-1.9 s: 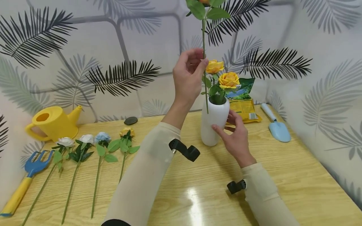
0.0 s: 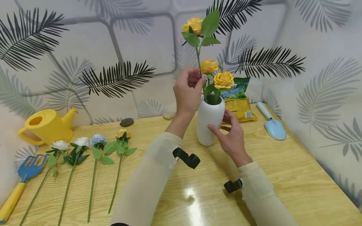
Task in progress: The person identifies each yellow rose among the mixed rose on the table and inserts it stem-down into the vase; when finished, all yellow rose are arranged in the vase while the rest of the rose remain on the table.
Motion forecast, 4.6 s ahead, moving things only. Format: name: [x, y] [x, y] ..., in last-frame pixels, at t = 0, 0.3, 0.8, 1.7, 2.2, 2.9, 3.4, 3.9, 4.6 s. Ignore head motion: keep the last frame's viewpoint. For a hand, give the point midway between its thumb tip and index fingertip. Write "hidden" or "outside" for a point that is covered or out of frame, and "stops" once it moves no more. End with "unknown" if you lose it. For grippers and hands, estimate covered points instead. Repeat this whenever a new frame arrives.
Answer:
yellow rose: [198, 49] [198, 55] [199, 61] [199, 68] [199, 71] [201, 73] stops
left hand: [201, 77] [201, 82] [202, 87] [201, 89] [199, 92] [181, 106] [143, 126] [121, 141] [123, 152]

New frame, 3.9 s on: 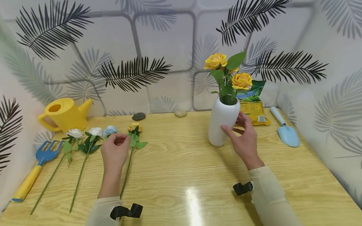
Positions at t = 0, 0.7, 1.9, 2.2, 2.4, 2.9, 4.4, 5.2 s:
yellow rose: [133, 146] [133, 146] [135, 145] [137, 144] [139, 144] [141, 145] [157, 124] [178, 103]
left hand: [134, 135] [135, 146] [138, 152] [138, 151] [139, 151] [141, 152] [159, 135] [178, 118]

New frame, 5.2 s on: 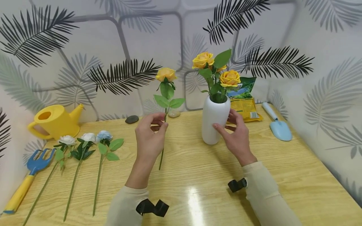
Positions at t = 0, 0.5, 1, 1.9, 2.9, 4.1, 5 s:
yellow rose: [167, 104] [197, 83] [213, 64] [219, 39] [221, 58] [218, 69] [216, 75]
left hand: [169, 119] [194, 102] [210, 83] [218, 62] [220, 77] [217, 89] [213, 95]

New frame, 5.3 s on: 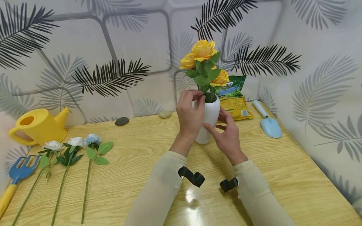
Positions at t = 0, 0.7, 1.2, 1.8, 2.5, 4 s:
yellow rose: [206, 76] [206, 76] [208, 81] [206, 82] [203, 87] [206, 87]
left hand: [202, 96] [202, 95] [202, 97] [205, 99] [205, 102] [198, 114]

